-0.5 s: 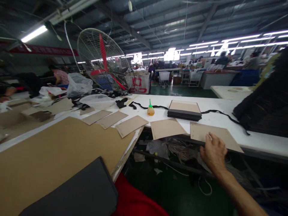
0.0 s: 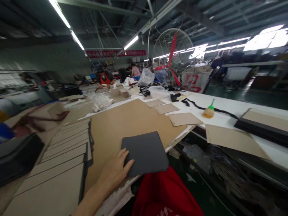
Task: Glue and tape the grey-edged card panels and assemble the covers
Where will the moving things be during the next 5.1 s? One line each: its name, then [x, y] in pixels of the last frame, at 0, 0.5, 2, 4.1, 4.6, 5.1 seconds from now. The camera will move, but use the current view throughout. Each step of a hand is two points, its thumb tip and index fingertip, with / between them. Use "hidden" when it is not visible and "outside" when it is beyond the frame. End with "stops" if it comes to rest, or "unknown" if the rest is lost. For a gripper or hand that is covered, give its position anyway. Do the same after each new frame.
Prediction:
tan card sheet: [254, 145] [189, 117] [145, 160] [141, 145] [141, 144] [140, 148]
left hand: [131, 159]/[128, 152] [127, 161]/[127, 153] [120, 158]/[119, 157] [123, 145]/[123, 147] [123, 145]/[124, 145] [122, 145]/[120, 146]

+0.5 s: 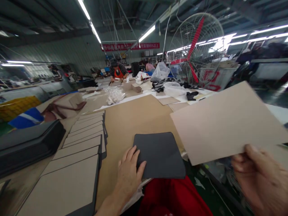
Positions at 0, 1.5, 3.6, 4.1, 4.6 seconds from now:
tan card sheet: [225, 123] [161, 162] [155, 145] [156, 144] [154, 148]
left hand: [142, 160]/[141, 151] [135, 157]/[132, 154] [137, 142]/[137, 144] [137, 142]/[137, 142] [135, 142]/[133, 142]
right hand: [233, 147]/[233, 155] [184, 155]/[181, 146] unknown

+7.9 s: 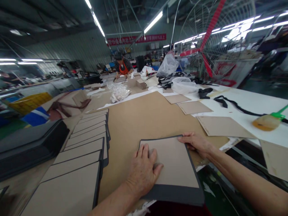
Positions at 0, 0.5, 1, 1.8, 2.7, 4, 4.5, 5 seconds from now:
tan card sheet: [167, 162] [168, 163] [161, 156] [128, 107] [133, 110] stops
dark grey cover sheet: [171, 192] [164, 193] [156, 191] [131, 117] [135, 116] stops
tan card sheet: [275, 159] hidden hidden hidden hidden outside [230, 147] [190, 169]
left hand: [159, 165]/[155, 151] [164, 170]/[150, 152] [133, 150]/[134, 145] [119, 110]/[114, 110] [137, 128]/[134, 122] [175, 164]/[178, 157] [176, 148]/[176, 144] [148, 158]/[146, 164]

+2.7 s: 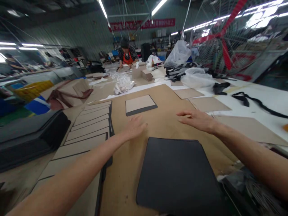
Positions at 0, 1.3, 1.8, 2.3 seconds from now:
tan card sheet: hidden outside outside [263, 215]
left hand: [146, 124]/[142, 117] [195, 173]/[197, 163] [210, 161]/[204, 152] [168, 169]/[163, 174]
right hand: [178, 119]/[176, 116] outside [283, 206]/[262, 176] outside/[271, 159]

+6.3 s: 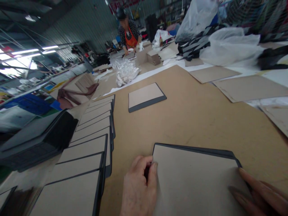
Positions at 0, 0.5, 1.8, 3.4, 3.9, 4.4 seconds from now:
tan card sheet: [196, 185] [197, 194] [203, 202] [144, 101] stops
dark grey cover sheet: [194, 151] [194, 151] outside [154, 115] [148, 115] [149, 108]
left hand: [154, 163]/[157, 164] [152, 163]/[150, 154] outside/[186, 176] [129, 102]/[129, 105] [131, 102]/[131, 106] [156, 107]/[148, 101]

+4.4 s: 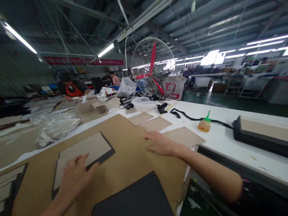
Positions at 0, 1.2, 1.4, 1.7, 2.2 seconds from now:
tan card sheet: [184, 137] [166, 162] [159, 171] [145, 208] outside
left hand: [96, 161]/[88, 156] outside outside outside outside

